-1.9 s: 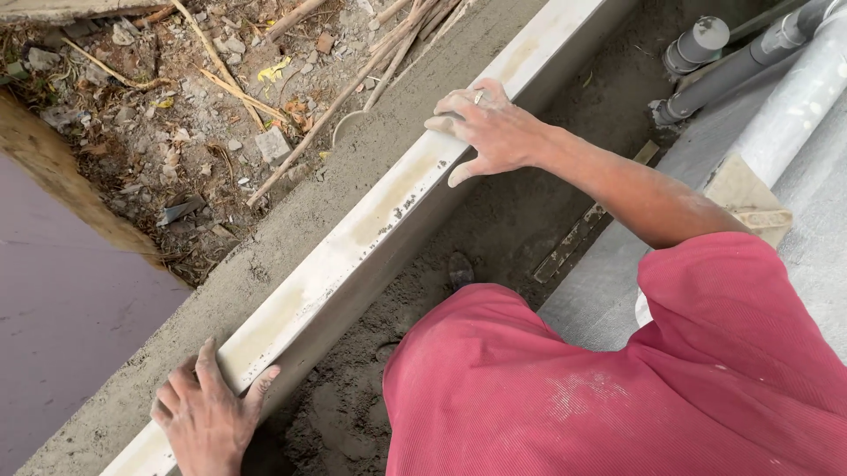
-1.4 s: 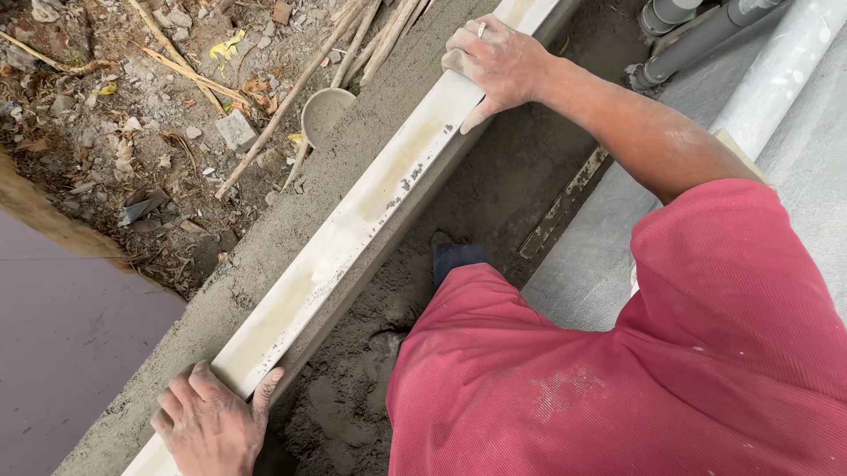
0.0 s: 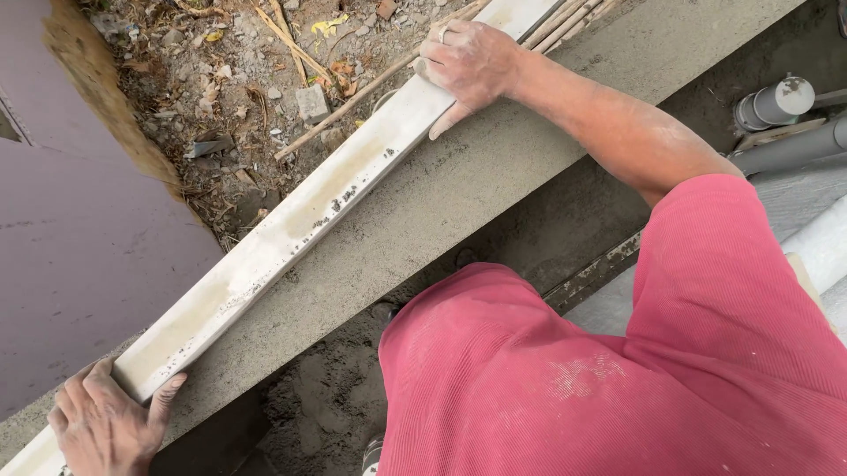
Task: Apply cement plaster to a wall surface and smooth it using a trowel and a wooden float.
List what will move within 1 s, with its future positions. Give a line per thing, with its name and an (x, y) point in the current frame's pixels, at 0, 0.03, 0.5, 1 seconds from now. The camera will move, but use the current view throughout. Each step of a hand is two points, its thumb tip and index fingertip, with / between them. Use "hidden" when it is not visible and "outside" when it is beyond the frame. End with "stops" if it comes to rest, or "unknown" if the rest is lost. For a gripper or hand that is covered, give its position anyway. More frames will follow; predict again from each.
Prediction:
long white metal screed straightedge: (311, 214) (308, 214) (303, 216) (337, 217)
left hand: (177, 378)/(102, 382) (176, 379)/(101, 384) (177, 383)/(108, 388) (212, 366)/(155, 357)
right hand: (444, 142)/(434, 61) (441, 143)/(431, 62) (428, 151)/(417, 74) (469, 154)/(462, 77)

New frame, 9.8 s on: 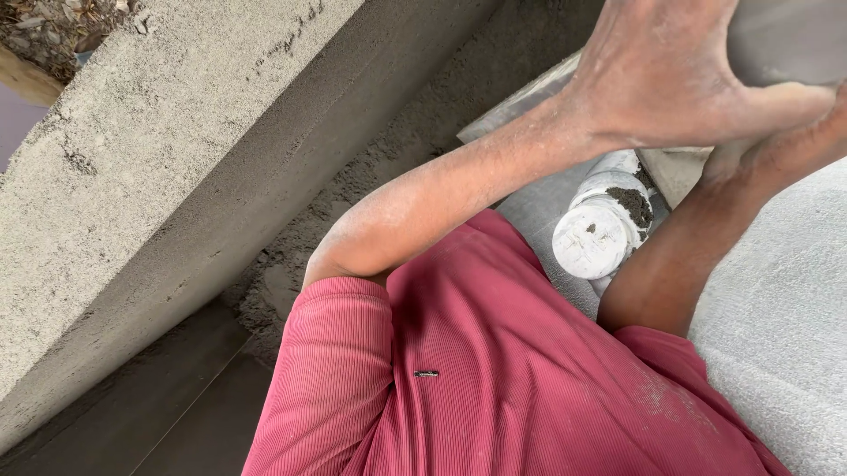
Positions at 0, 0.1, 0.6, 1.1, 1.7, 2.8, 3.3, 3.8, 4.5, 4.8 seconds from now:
long white metal screed straightedge: (783, 42) (794, 62) (717, 68) (653, 36) outside (176, 226) (197, 192) (312, 173) (313, 153) (299, 103)
left hand: (840, 94)/outside (813, 129)/outside (663, 122)/(654, 13) (701, 68)/outside (466, 57)/(198, 13) outside unknown
right hand: outside/(828, 63) outside/(824, 61) outside/(822, 40) (790, 50)/(761, 68) (650, 68)/(673, 57) (320, 189)/(338, 77) (332, 161)/(307, 3) (399, 132)/(382, 20) (386, 95)/outside (404, 51)/outside

